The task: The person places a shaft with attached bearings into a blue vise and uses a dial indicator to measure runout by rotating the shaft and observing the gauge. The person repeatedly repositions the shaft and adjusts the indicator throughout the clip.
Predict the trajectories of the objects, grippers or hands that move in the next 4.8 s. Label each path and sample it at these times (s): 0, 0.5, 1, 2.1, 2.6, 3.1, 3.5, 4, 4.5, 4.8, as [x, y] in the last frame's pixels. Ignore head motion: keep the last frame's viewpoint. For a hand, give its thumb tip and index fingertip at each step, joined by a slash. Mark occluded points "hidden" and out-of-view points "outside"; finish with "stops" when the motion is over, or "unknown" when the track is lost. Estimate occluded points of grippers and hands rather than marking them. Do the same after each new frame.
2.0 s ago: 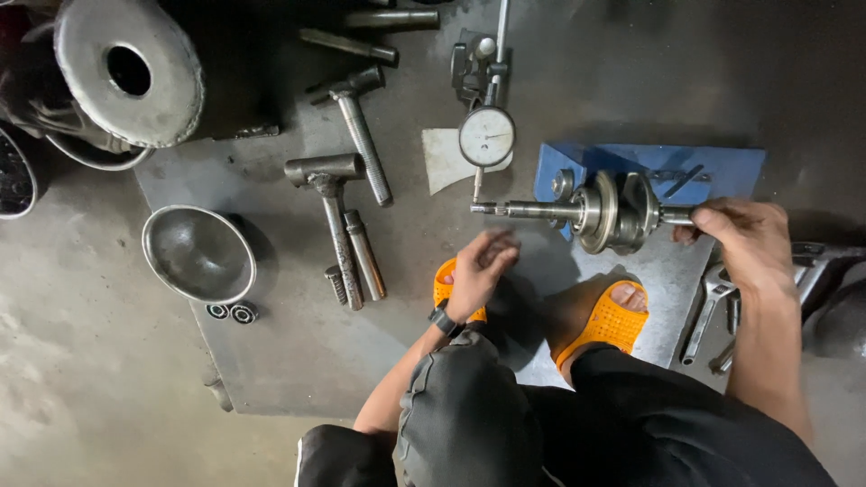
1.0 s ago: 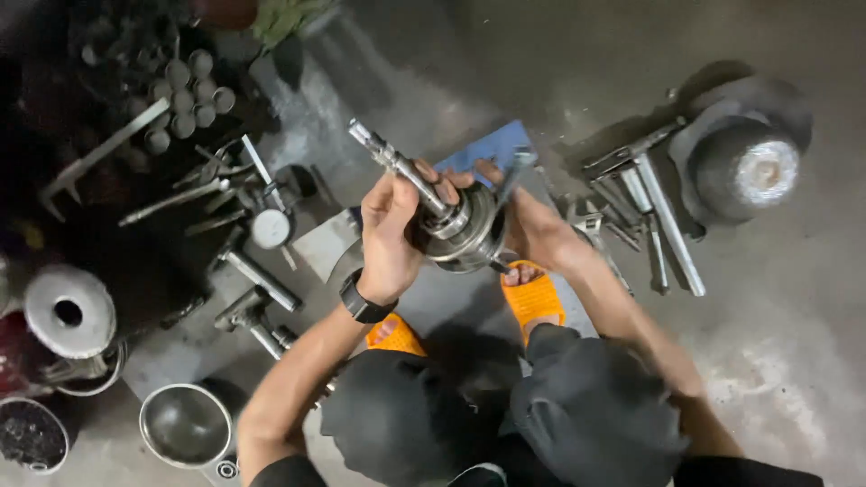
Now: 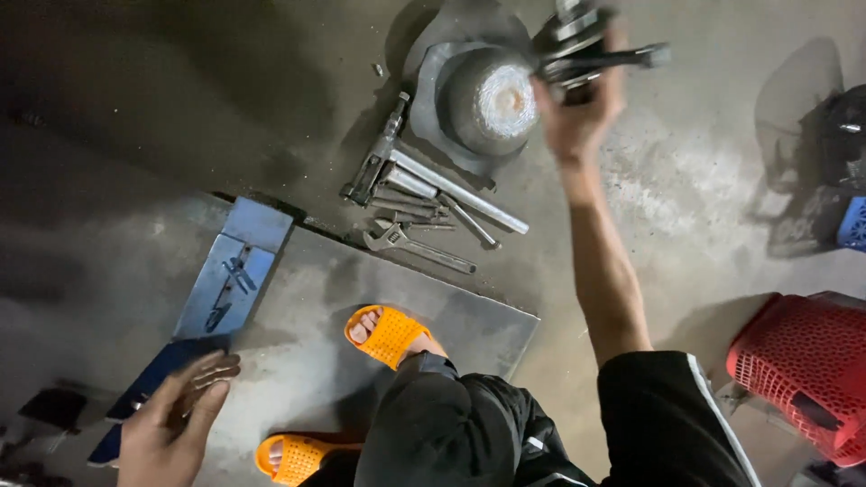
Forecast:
steel crankshaft with bearings and connecting rod: [575, 54] [413, 195] outside [146, 437] [147, 436] [186, 399] [194, 393] [201, 389] [200, 388] [207, 382]
left hand: [224, 394]/[219, 359] [229, 427]/[226, 402] outside [131, 485]/[134, 482] [142, 477]/[135, 472] [233, 461]/[224, 445] [233, 459]/[231, 440] [231, 457]/[236, 436] stops
right hand: [528, 80]/[606, 33] [411, 243]/[424, 155] [179, 481]/[121, 458] [181, 397]/[154, 399] [176, 412]/[141, 396] [175, 356]/[214, 375] [193, 355]/[206, 362] [221, 361]/[194, 345] [194, 344]/[219, 358] [223, 353]/[205, 341]

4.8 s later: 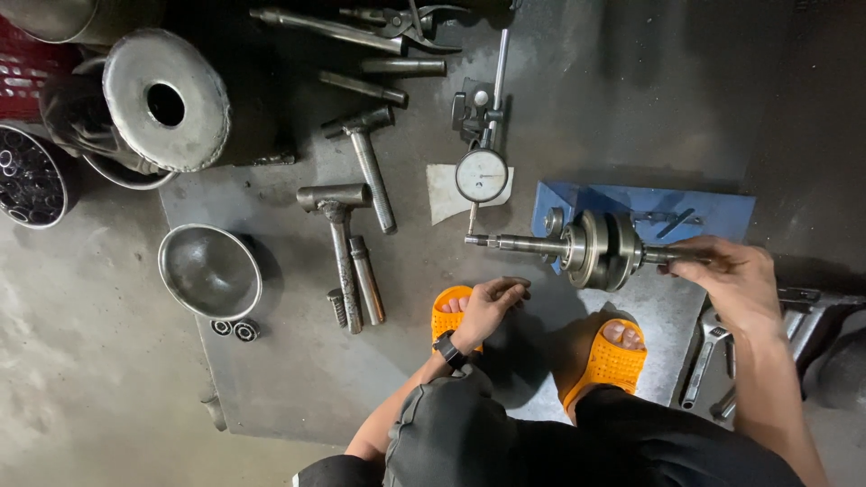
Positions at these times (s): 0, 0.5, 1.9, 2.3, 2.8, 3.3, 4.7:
steel crankshaft with bearings and connecting rod: [604, 250] [603, 251] [602, 253] [601, 256] [600, 253] [606, 266] [366, 340]
left hand: [520, 290]/[528, 284] [520, 289]/[528, 284] [519, 286]/[527, 282] [519, 285]/[527, 282] [523, 277]/[528, 266] [541, 272]/[544, 256] [360, 371]/[360, 363]
right hand: [675, 270]/[677, 248] [691, 253]/[671, 252] [685, 276]/[677, 230] [685, 251]/[669, 264] [669, 283]/[676, 228] [661, 282]/[671, 266] [380, 307]/[372, 305]

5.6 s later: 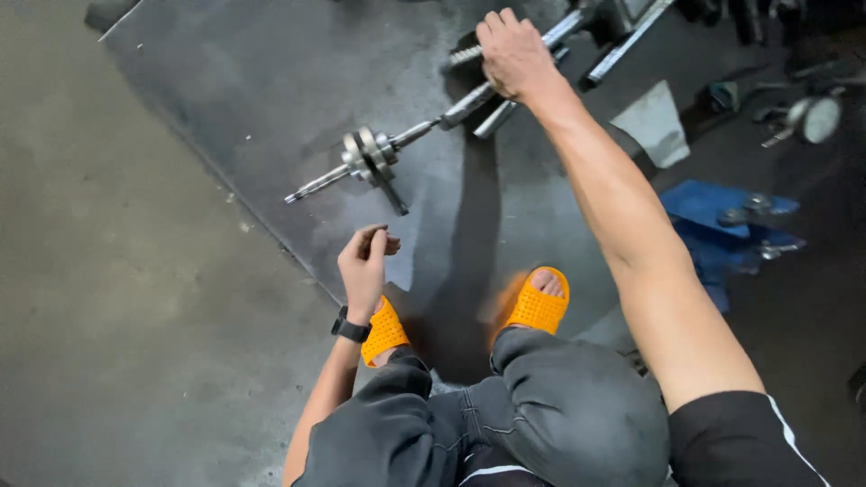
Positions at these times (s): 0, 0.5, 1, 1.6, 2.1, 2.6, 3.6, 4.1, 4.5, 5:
short threaded steel bolt: [467, 55] [444, 233] [317, 248] [349, 275] [320, 265] [332, 171] [360, 157] [490, 125] stops
short dark steel rod: hidden hidden hidden outside [764, 18] [586, 93] [446, 175] [557, 148] [546, 129] [546, 129]
left hand: [380, 232]/[388, 229] [457, 238]/[444, 248] [338, 248]/[334, 237] [368, 274]/[365, 270] [342, 260]/[337, 248] [357, 173]/[344, 155] [374, 164]/[355, 138] [495, 150]/[481, 133] [384, 199]/[387, 198] [331, 167]/[343, 161]
right hand: [488, 58]/[488, 44] [528, 112]/[529, 91] [655, 66]/[653, 55] [771, 7]/[758, 7] [743, 36]/[797, 2] [583, 125]/[574, 140] [440, 202]/[453, 197] [550, 148]/[558, 158] [509, 146]/[509, 135] [426, 137]/[431, 142]

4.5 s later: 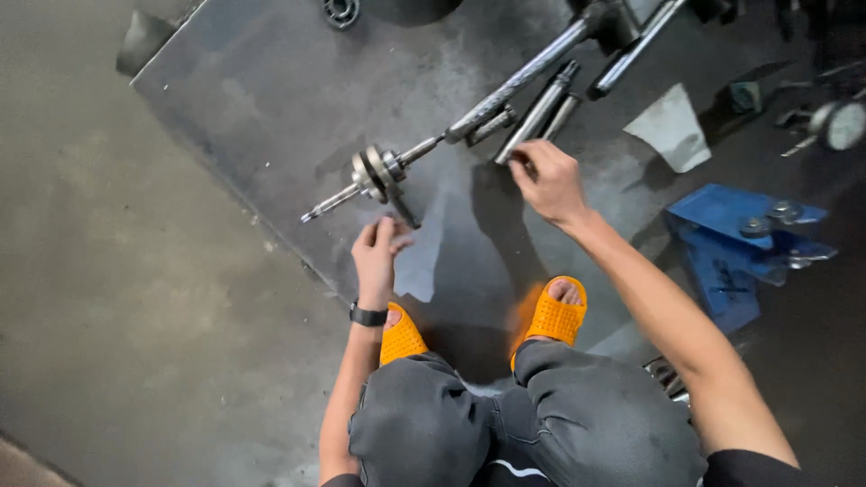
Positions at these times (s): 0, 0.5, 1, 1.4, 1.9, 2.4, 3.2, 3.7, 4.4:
steel crankshaft with bearings and connecting rod: [377, 173] [381, 176] [681, 273] outside outside [820, 267] [796, 263] [755, 268] [742, 270]
left hand: [391, 216]/[395, 214] [341, 187]/[353, 179] [622, 243]/[628, 230] outside outside [829, 233]/[828, 235] [791, 225]/[786, 228] [728, 249]/[722, 236] [689, 267]/[689, 259]
right hand: [512, 160]/[511, 149] [430, 153]/[435, 157] [789, 325]/[788, 304] outside outside [844, 301]/[864, 294] [825, 301]/[845, 294] [831, 312]/[798, 320] [792, 317]/[798, 309]

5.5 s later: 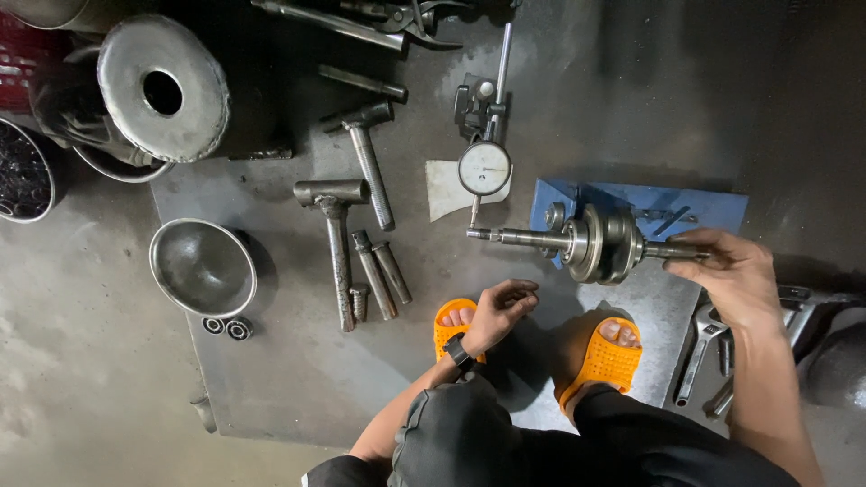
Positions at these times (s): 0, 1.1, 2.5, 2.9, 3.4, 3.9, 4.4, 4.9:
steel crankshaft with bearings and connecting rod: [604, 245] [600, 243] [592, 244] [593, 248] [597, 276] [610, 403] [632, 349] [605, 270]
left hand: [534, 303]/[538, 288] [533, 245]/[532, 221] [523, 247]/[526, 234] [522, 248]/[525, 232] [475, 306]/[483, 303] [567, 313]/[660, 334] [560, 348]/[617, 294] [555, 282]/[550, 275]
right hand: [669, 271]/[677, 239] [576, 163]/[573, 172] [568, 206]/[565, 210] [569, 187]/[570, 184] [611, 296]/[637, 307] [761, 482]/[757, 464] [660, 394]/[655, 348] [656, 285]/[659, 264]

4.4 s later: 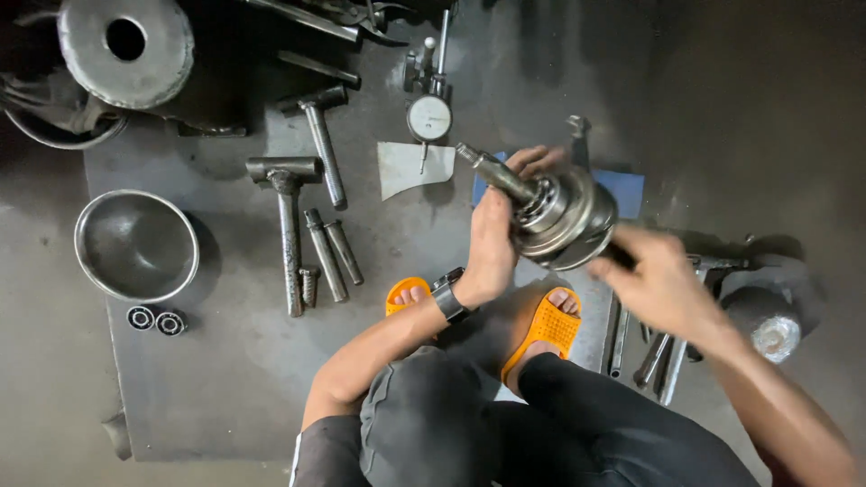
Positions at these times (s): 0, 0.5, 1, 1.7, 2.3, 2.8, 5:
steel crankshaft with bearings and connecting rod: [562, 216] [531, 204] [520, 205] [509, 210] [514, 214] [519, 211] [529, 202]
dial indicator on magnetic stand: [429, 118] [429, 118] [429, 118] [429, 118] [429, 118] [429, 118] [447, 130]
left hand: [503, 188]/[544, 157] [499, 198]/[494, 193] [491, 192]/[488, 185] [467, 244]/[467, 236] [465, 254]/[467, 249] [465, 253]/[468, 248] [427, 125]/[412, 64]
right hand: [587, 268]/[581, 237] [579, 204]/[580, 185] [565, 196]/[568, 186] [628, 183]/[617, 189] [610, 198]/[605, 201] [621, 197]/[611, 182] unknown

